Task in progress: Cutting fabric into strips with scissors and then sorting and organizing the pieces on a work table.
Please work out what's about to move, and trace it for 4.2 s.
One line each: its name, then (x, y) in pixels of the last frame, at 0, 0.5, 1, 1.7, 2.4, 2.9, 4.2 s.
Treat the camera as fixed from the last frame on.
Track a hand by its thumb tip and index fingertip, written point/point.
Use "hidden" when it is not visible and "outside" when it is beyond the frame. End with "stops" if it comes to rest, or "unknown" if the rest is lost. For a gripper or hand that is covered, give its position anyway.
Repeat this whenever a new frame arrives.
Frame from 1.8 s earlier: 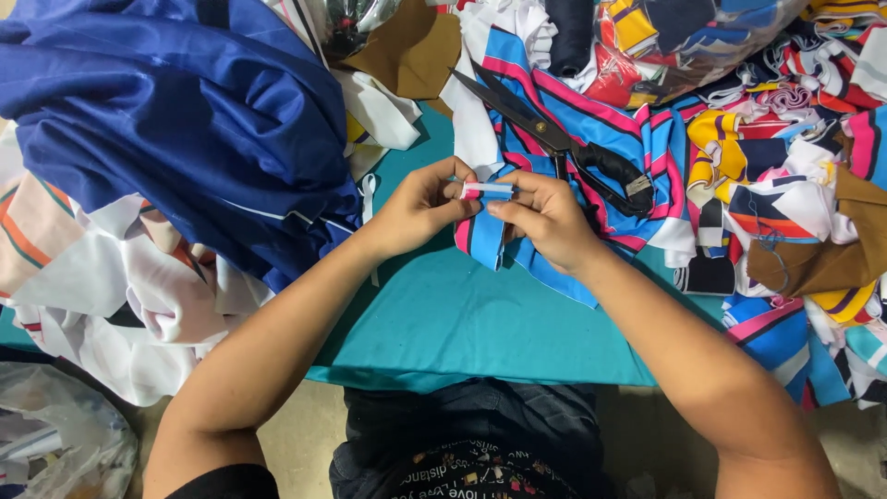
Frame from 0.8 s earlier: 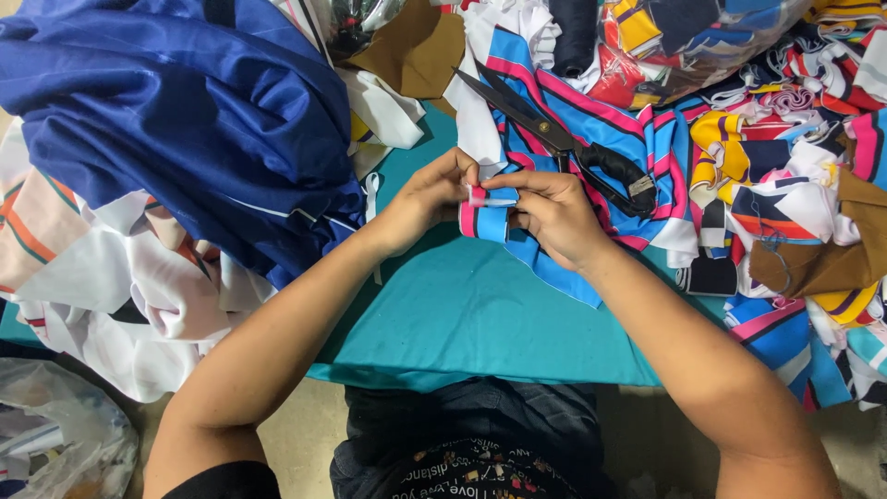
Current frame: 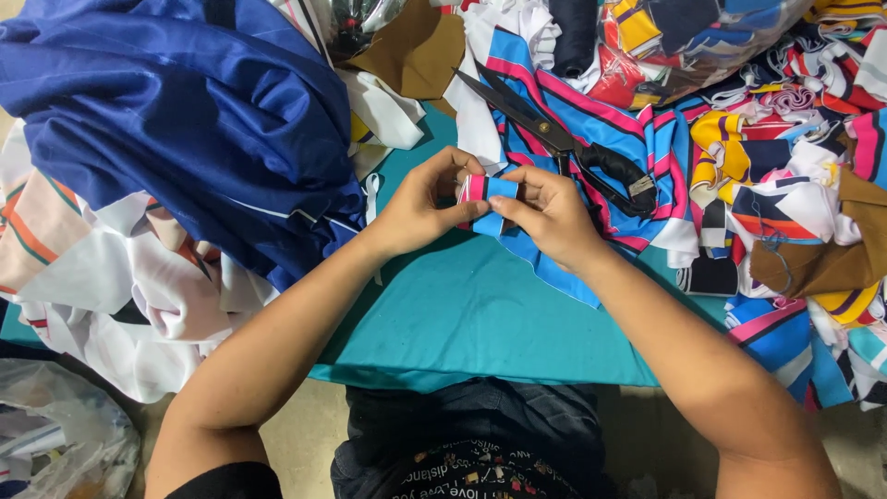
blue and pink striped fabric strip: (488, 191) (490, 191) (498, 192) (492, 200) (487, 195) (491, 194) (556, 153)
left hand: (486, 208)/(485, 176) (479, 206)/(481, 170) (479, 207)/(482, 171) (478, 201)/(483, 196) (470, 196)/(479, 183) (479, 197)/(485, 184) (552, 193)/(576, 121)
right hand: (490, 201)/(491, 188) (490, 201)/(491, 191) (496, 191)/(498, 184) (487, 206)/(492, 189) (503, 194)/(487, 176) (496, 200)/(494, 181) (553, 159)/(555, 149)

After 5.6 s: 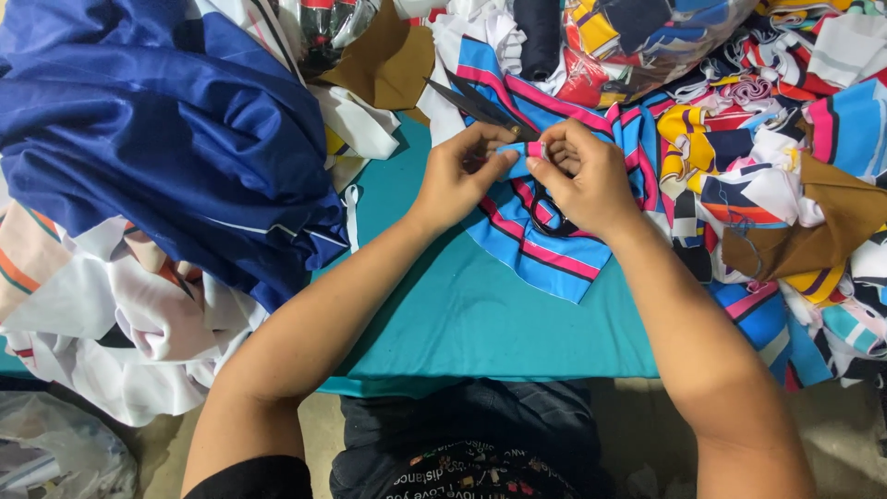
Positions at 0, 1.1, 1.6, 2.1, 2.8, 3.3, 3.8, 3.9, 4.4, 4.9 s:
white fabric strip with black stripe: hidden hidden hidden (784, 181) (739, 187) (551, 92) (633, 199) (647, 221) (568, 240) (459, 242)
folded red and white fabric piece: hidden hidden hidden hidden hidden (804, 73) (804, 73) (804, 73) (634, 200) (486, 212)
left hand: (511, 149)/(515, 138) (519, 172)/(520, 179) (546, 176)/(546, 179) (742, 200)/(786, 144) (689, 202)/(688, 197) (384, 96)/(376, 116) (549, 313)/(559, 304) (570, 342)/(585, 340) (569, 217)/(563, 217) (431, 146)/(435, 155)
right hand: (534, 160)/(541, 147) (754, 193)/(759, 203) (723, 251)/(743, 234) (766, 253)/(774, 235) (748, 242)/(742, 260) (718, 230)/(730, 225) (643, 253)/(673, 194) (622, 238)/(642, 180) (489, 302)/(468, 298) (556, 232)/(555, 181)

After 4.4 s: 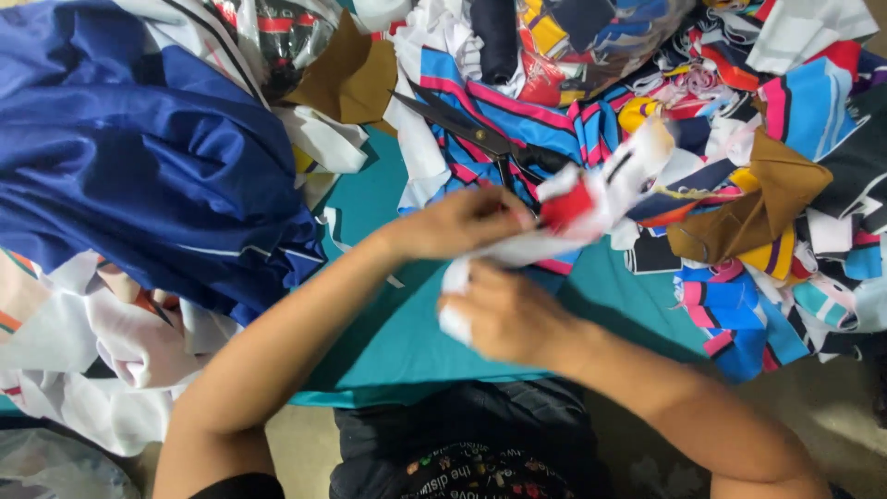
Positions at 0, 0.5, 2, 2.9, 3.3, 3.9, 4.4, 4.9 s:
white fabric strip with black stripe: (534, 243) (429, 252) (420, 233) (446, 192) (482, 208) (468, 221) (438, 224) (464, 209)
folded red and white fabric piece: (567, 205) (388, 244) stops
left hand: (531, 220)/(530, 219) (393, 161)/(398, 169) (425, 164)/(448, 127) (432, 175)/(442, 169) (450, 266)/(480, 248) (443, 183)/(422, 121) (409, 161)/(418, 162) (457, 211)/(461, 193)
right hand: (462, 309)/(441, 307) (525, 235)/(520, 184) (453, 206)/(452, 148) (528, 127)/(509, 110) (539, 115)/(528, 108) (507, 161)/(477, 160) (447, 257)/(436, 164) (472, 197)/(450, 187)

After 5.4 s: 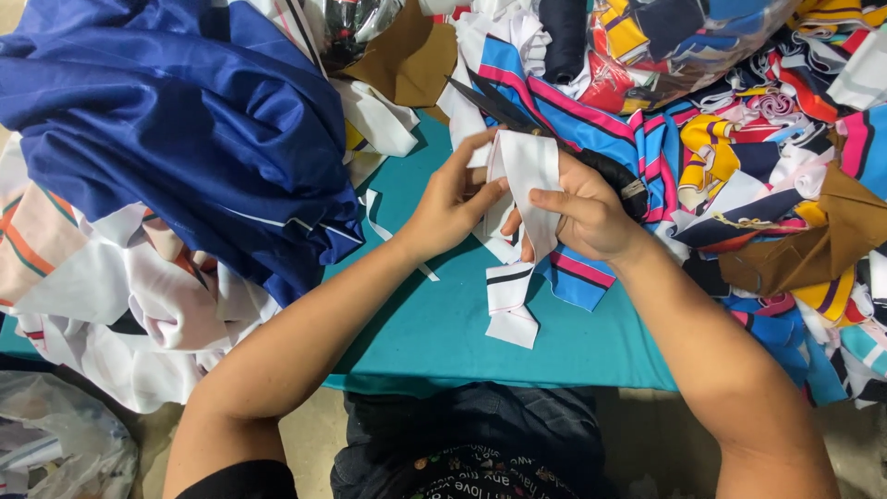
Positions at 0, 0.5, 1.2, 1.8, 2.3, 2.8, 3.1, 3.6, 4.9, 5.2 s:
white fabric strip with black stripe: (527, 201) (527, 202) (535, 147) (505, 204) (544, 217) (527, 202) (529, 194) (552, 195) (493, 191) (478, 180)
left hand: (502, 182)/(502, 134) (493, 173)/(487, 162) (478, 187)/(456, 203) (437, 118)/(433, 126) (523, 223)/(525, 175) (487, 168)/(491, 157) (476, 153)/(481, 148) (512, 198)/(516, 181) (481, 174)/(473, 140) (460, 140)/(442, 119)
right hand: (531, 196)/(508, 173) (536, 209)/(511, 190) (622, 121)/(581, 153) (543, 217)/(517, 258) (538, 220)/(506, 201) (535, 229)/(519, 239) (539, 216)/(532, 227) (553, 179)/(546, 163) (506, 206)/(508, 237) (496, 203)/(519, 227)

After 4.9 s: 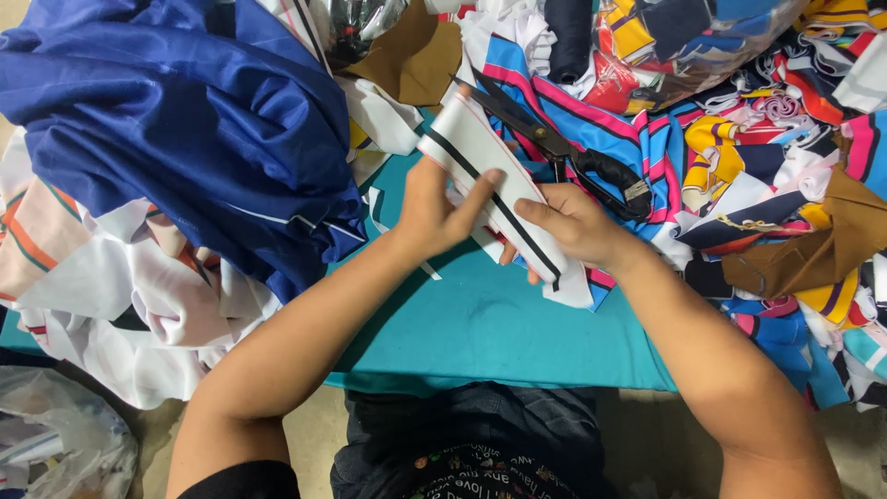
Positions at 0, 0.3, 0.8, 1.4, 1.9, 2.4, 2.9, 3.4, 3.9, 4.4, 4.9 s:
white fabric strip with black stripe: (499, 187) (484, 176) (503, 187) (476, 165) (494, 167) (521, 149) (526, 170) (517, 212) (521, 216) (511, 200) (500, 196)
left hand: (487, 170)/(480, 135) (467, 136)/(449, 114) (464, 133)/(451, 110) (438, 115)/(413, 95) (430, 134)/(430, 123) (432, 104)/(439, 137) (463, 123)/(449, 110) (516, 186)/(508, 184) (519, 194)/(525, 159) (501, 179)/(503, 180) (501, 164)/(500, 160)
right hand: (512, 203)/(514, 234) (502, 200)/(525, 224) (534, 225)/(563, 228) (520, 213)/(524, 208) (530, 177)/(524, 187) (571, 138)/(565, 142) (552, 169)/(548, 162) (528, 204)/(526, 208) (519, 209)/(518, 210) (530, 196)/(528, 190) (534, 177)/(531, 167)

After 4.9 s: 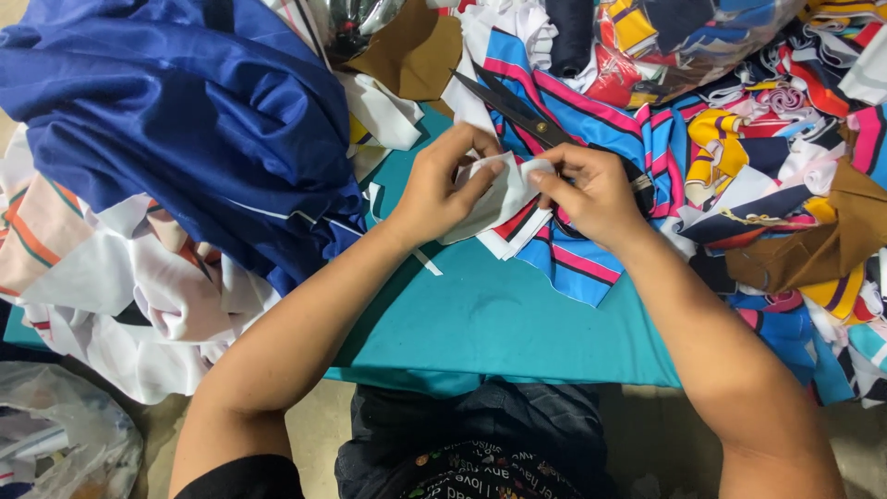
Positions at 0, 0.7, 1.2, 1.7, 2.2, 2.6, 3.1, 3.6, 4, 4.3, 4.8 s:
white fabric strip with black stripe: (499, 194) (509, 194) (502, 200) (511, 188) (526, 169) (531, 162) (531, 157) (538, 158) (539, 152) (543, 150) (535, 140)
left hand: (500, 162)/(498, 158) (510, 183)/(505, 176) (514, 175)/(501, 180) (501, 181)/(504, 175) (436, 197)/(438, 205) (444, 181)/(439, 186) (442, 186)/(441, 173) (438, 195)/(443, 175) (446, 180)/(450, 163) (447, 185)/(454, 178) (441, 160)/(425, 160)
right hand: (533, 175)/(530, 165) (528, 168)/(526, 167) (515, 182)/(521, 182) (574, 136)/(574, 131) (648, 106)/(641, 107) (646, 110)/(643, 112) (645, 109)/(638, 110) (647, 110)/(640, 109) (649, 106)/(642, 107) (653, 104)/(646, 105) (657, 103)/(651, 106)

